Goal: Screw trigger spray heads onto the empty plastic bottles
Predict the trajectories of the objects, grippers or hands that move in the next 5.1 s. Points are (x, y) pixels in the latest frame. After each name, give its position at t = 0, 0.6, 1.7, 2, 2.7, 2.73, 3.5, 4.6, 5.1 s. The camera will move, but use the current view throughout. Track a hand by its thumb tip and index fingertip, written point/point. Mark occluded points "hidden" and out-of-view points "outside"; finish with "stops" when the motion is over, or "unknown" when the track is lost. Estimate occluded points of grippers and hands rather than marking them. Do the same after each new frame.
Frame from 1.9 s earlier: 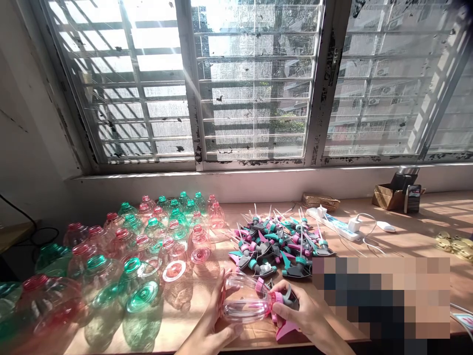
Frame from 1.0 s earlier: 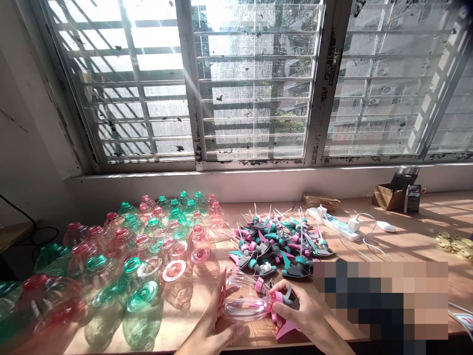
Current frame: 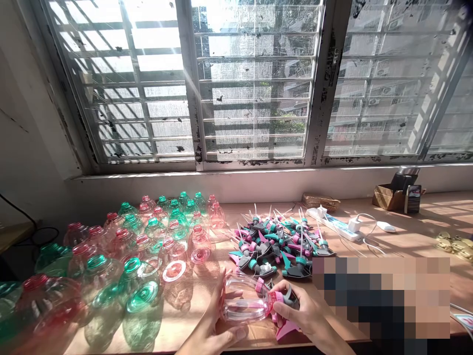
left hand: (237, 327)/(222, 271) (233, 326)/(223, 273) (234, 324)/(225, 274) (235, 326)/(224, 273) (233, 318)/(224, 269) (233, 318)/(224, 269) (235, 317)/(226, 272) (238, 332)/(224, 273) (236, 318)/(225, 272)
right hand: (272, 304)/(273, 301) (272, 305)/(273, 301) (272, 305)/(272, 300) (272, 305)/(272, 301) (274, 303)/(273, 296) (274, 303)/(273, 296) (276, 294)/(280, 308) (279, 290)/(278, 313) (275, 303)/(278, 301)

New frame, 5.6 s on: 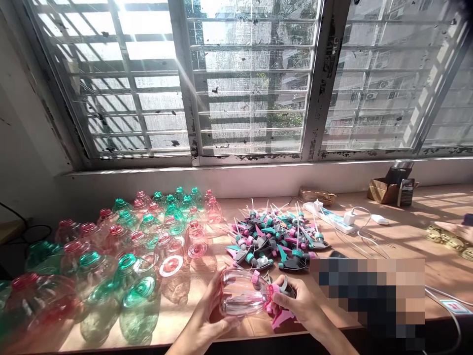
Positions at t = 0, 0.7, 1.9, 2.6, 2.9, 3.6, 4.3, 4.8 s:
clear pink plastic bottle: (242, 292) (234, 278) (231, 199) stops
pink and grey trigger spray head: (283, 295) (275, 260) (231, 185) stops
clear pink plastic bottle: (197, 241) (197, 241) (197, 241) (196, 225) (205, 253) (211, 264) (218, 274) (217, 272)
pink and grey trigger spray head: hidden (262, 291) (262, 291) (262, 291) (262, 291) (290, 282) (287, 290) (294, 283)
left hand: (234, 317)/(224, 266) (237, 303)/(219, 262) (218, 289)/(227, 282) (209, 222)/(201, 210) (214, 248)/(200, 230) unknown
right hand: (272, 294)/(276, 297) (281, 260)/(278, 251) (225, 185)/(228, 182) (258, 305)/(249, 270) (263, 300)/(268, 263) (292, 284)/(285, 270) (291, 289)/(285, 275) (298, 282)/(292, 269)

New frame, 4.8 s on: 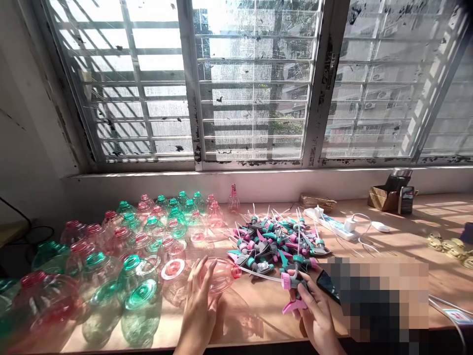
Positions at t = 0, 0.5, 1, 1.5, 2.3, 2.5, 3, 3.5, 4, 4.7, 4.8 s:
clear pink plastic bottle: (219, 276) (222, 281) (237, 293) (247, 283) (246, 285) (246, 292) (248, 290) (247, 292) stops
pink and grey trigger spray head: (296, 287) (292, 290) (281, 304) (288, 291) (285, 298) stops
left hand: (211, 288)/(214, 261) (213, 290)/(222, 264) (220, 290)/(218, 265) (230, 299)/(232, 272) (227, 296)/(229, 276) (226, 296)/(228, 288) (229, 308)/(226, 269) (232, 314)/(224, 269) (231, 316)/(224, 270) (232, 322)/(225, 272) (232, 323)/(223, 271)
right hand: (300, 287)/(293, 274) (294, 284)/(285, 275) (266, 311)/(267, 296) (275, 288)/(274, 279) (270, 301)/(272, 292) (271, 302)/(274, 293) (274, 297)/(275, 293) stops

